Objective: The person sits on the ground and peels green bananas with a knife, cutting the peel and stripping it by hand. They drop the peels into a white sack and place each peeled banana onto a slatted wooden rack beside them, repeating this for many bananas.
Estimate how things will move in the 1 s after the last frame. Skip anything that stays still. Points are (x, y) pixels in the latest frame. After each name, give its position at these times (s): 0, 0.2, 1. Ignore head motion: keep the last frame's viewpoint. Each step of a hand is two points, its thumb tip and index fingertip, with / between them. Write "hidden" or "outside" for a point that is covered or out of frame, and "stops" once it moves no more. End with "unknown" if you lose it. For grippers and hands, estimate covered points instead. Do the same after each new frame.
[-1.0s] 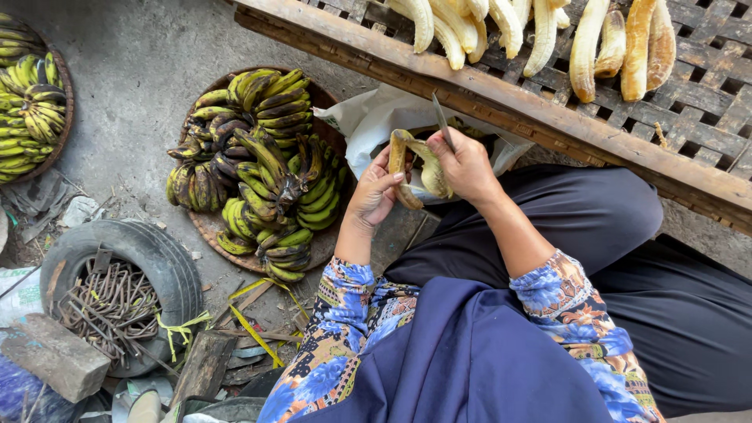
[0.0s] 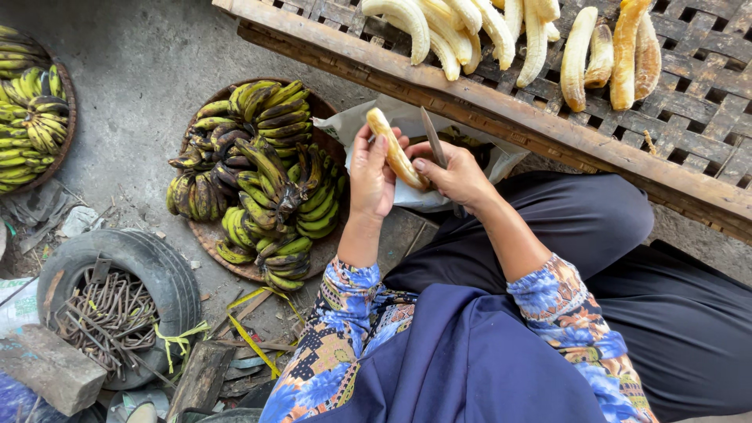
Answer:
knife with dark handle: (436, 147) (494, 134) (584, 145)
peeled yellowish banana: (395, 152) (405, 112) (566, 33)
left hand: (384, 136)/(380, 119) (392, 95)/(392, 77) (294, 130)/(276, 124)
right hand: (416, 162)/(411, 155) (467, 142)/(467, 138) (601, 110)/(594, 118)

